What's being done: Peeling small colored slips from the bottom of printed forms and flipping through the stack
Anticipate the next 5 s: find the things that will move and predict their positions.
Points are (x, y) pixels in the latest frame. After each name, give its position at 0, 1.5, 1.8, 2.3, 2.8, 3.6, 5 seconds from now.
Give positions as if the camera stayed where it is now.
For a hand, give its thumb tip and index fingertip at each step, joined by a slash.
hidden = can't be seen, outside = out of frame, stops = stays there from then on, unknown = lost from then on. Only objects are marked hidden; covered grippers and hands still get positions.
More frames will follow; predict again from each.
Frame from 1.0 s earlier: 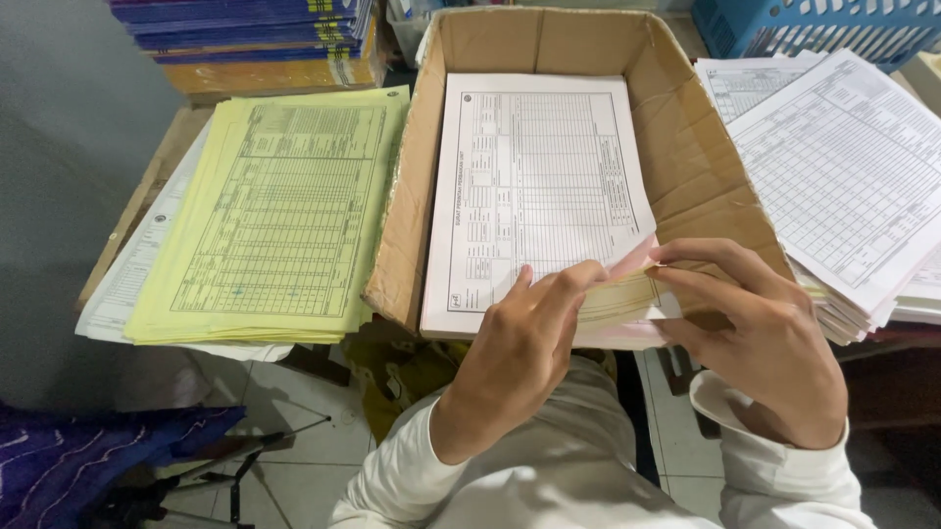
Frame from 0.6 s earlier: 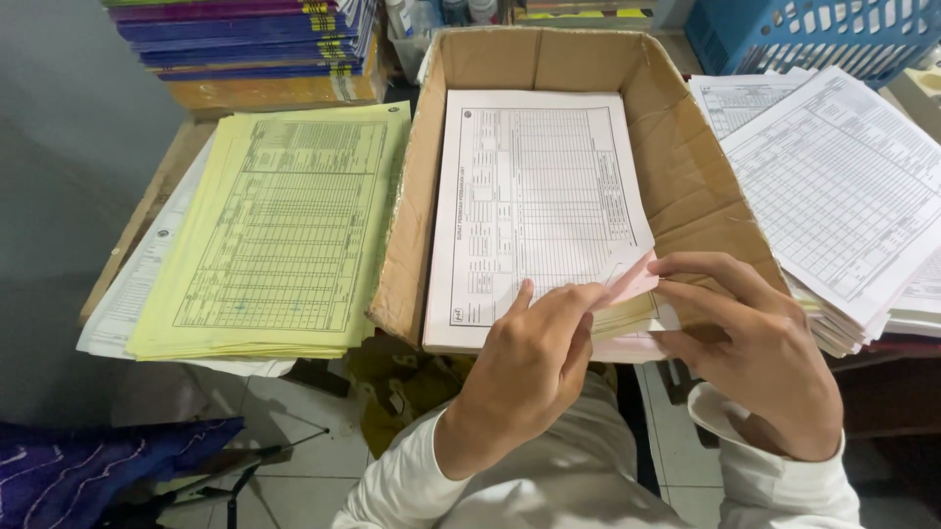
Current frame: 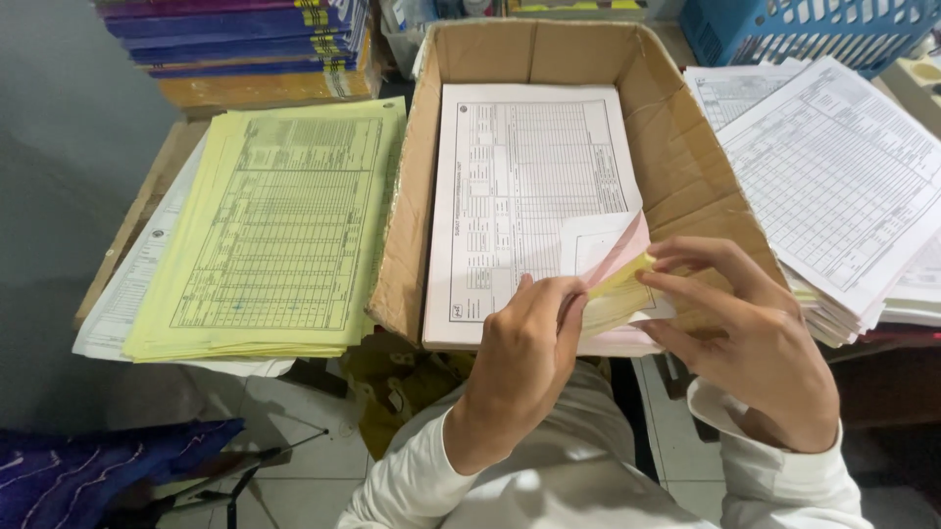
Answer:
left hand: (588, 303)/(586, 290) (575, 295)/(581, 277) (570, 291)/(573, 264) (586, 296)/(584, 273) (588, 298)/(584, 270) (591, 307)/(598, 279) (569, 305)/(592, 286)
right hand: (644, 320)/(643, 273) (636, 332)/(633, 302) (634, 334)/(631, 312) (631, 335)/(635, 309) (628, 331)/(632, 310) (627, 335)/(633, 315) (636, 328)/(626, 313)

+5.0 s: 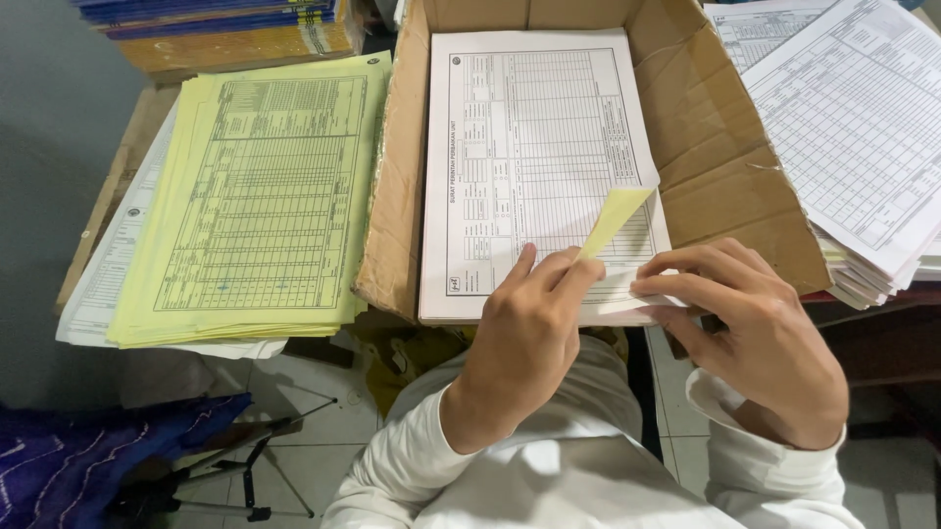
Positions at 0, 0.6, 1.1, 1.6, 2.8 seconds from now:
left hand: (576, 282)/(601, 261) (569, 276)/(603, 232) (597, 314)/(596, 267) (564, 288)/(600, 239) (553, 283)/(592, 250)
right hand: (649, 304)/(638, 288) (668, 306)/(656, 246) (656, 279)/(652, 248) (667, 312)/(656, 224) (666, 302)/(648, 252)

